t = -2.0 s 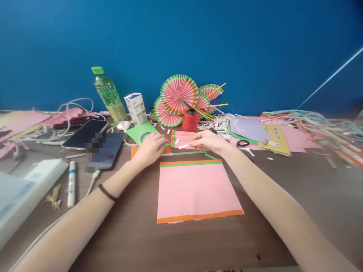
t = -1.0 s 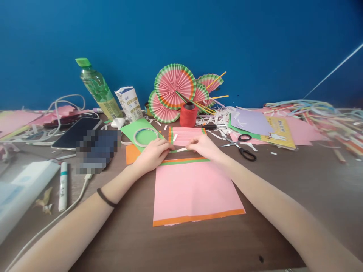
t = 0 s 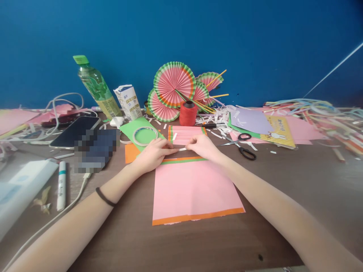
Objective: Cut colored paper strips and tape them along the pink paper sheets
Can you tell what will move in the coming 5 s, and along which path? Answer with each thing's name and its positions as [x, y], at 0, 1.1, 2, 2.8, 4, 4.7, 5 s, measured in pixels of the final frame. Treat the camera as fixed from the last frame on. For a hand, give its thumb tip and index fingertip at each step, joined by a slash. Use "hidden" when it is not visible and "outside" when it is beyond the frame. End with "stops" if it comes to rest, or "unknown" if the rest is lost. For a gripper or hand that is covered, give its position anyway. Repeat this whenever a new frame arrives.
roll of white double-sided tape: [145, 135] [145, 135] [148, 136] [161, 129] [171, 135] [167, 137] [167, 138]
left hand: [166, 149]/[180, 151] [169, 149]/[179, 152] [154, 141]/[159, 138] [158, 135]/[157, 136] [176, 149]/[176, 128] [174, 143]/[174, 148] [173, 141]/[172, 148]
right hand: [188, 148]/[188, 150] [188, 148]/[190, 150] [190, 150]/[195, 150] [190, 145]/[190, 151] [184, 136]/[171, 126] [181, 136]/[181, 135] [181, 137]/[183, 137]

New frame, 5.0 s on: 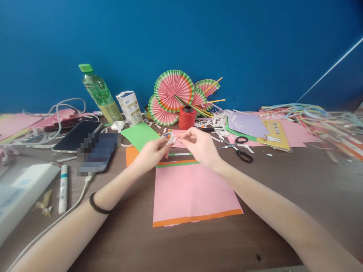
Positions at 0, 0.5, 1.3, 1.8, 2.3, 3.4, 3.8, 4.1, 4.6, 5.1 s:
long green paper strip: [181, 154] [181, 154] [181, 154] [191, 154] [189, 156] [203, 155] [197, 155] [191, 156] [182, 156] [182, 174]
roll of white double-sided tape: [167, 141] [165, 142] [141, 138] stops
piece of white tape: [182, 154] [182, 154] [182, 154] hidden hidden hidden hidden hidden hidden [185, 169]
piece of white tape: hidden [175, 139] [185, 127] [200, 146] [203, 145] [216, 147] hidden hidden hidden hidden
left hand: [173, 145]/[172, 151] [166, 144]/[168, 150] [152, 142]/[151, 142] [185, 166]/[189, 154] [182, 159]/[187, 156] [199, 154]/[202, 156] [199, 153]/[202, 153] [199, 153]/[202, 152] [194, 149]/[195, 151] [194, 151]/[195, 150]
right hand: [181, 140]/[183, 140] [181, 140]/[183, 142] [194, 126]/[197, 126] [203, 142]/[209, 142] [207, 141]/[210, 135] [215, 134]/[216, 135] [207, 146]/[208, 146] [206, 156]/[207, 154] [206, 154]/[207, 152] [205, 149]/[206, 149]

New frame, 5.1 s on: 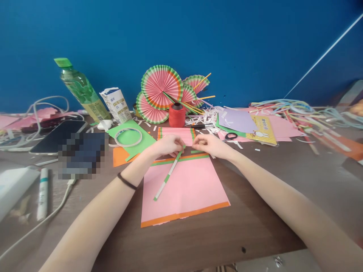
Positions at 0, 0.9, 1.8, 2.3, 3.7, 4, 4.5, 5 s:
long green paper strip: [170, 174] [176, 172] [174, 173] [169, 162] [171, 157] [171, 157] [171, 157] [178, 158]
short green paper strip: [196, 152] [196, 152] [194, 152] [190, 148] [192, 151] [192, 152] [192, 153] hidden
piece of white tape: [172, 168] [179, 167] [177, 166] [170, 161] [169, 158] [169, 158] [169, 157] hidden
left hand: [183, 150]/[185, 148] [192, 150]/[190, 148] [189, 151]/[187, 148] [187, 153]/[189, 152] [190, 153]/[191, 155] [191, 154]/[192, 155] [191, 155]/[193, 158] [191, 158]/[193, 157]
right hand: [194, 147]/[195, 147] [191, 152]/[189, 141] [194, 150]/[193, 149] [193, 149]/[195, 149] [192, 152]/[194, 150] [192, 154]/[195, 155] stops

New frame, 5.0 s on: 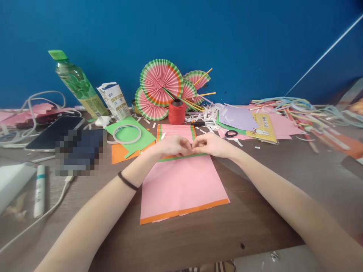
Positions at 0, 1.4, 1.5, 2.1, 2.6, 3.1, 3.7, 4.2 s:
long green paper strip: [177, 155] [175, 148] [175, 148] [174, 148] [179, 145] stops
piece of white tape: hidden [210, 152] [210, 152] [210, 152] [209, 153] [190, 139] stops
left hand: [191, 155]/[192, 154] [192, 139]/[193, 142] [192, 139]/[193, 142] [192, 139]/[193, 142] [192, 140]/[191, 141] [190, 135]/[188, 137] [191, 136]/[192, 138] [191, 137]/[193, 138]
right hand: [192, 152]/[194, 152] [191, 139]/[195, 140] [191, 139]/[195, 140] [191, 139]/[195, 140] [191, 138]/[195, 140] [193, 136]/[195, 129] [192, 135]/[195, 130] [192, 135]/[196, 131]

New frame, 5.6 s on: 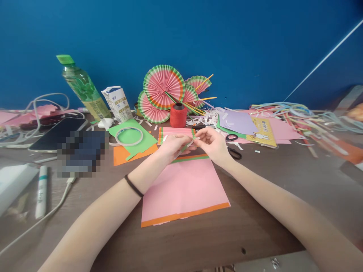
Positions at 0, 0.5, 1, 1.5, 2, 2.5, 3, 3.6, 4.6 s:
long green paper strip: [183, 149] [182, 152] [180, 156] [179, 157] [180, 155] [181, 154] [179, 156] [177, 156] [176, 154]
right hand: [194, 140]/[196, 137] [194, 140]/[197, 139] [194, 140]/[196, 138] [194, 141]/[195, 137] [194, 141]/[195, 138] [195, 141]/[195, 138] [195, 141]/[195, 137] [195, 141]/[196, 139] [195, 148]/[191, 152]

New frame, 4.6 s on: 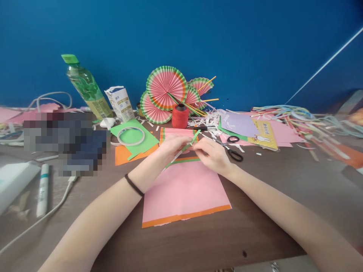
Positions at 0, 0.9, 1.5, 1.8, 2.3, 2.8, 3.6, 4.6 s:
right hand: [197, 149]/[193, 153] [194, 154]/[191, 160] [198, 141]/[198, 132] [194, 145]/[195, 135] [195, 144]/[196, 134] [194, 144]/[196, 135] [194, 146]/[195, 136] [199, 141]/[195, 141]

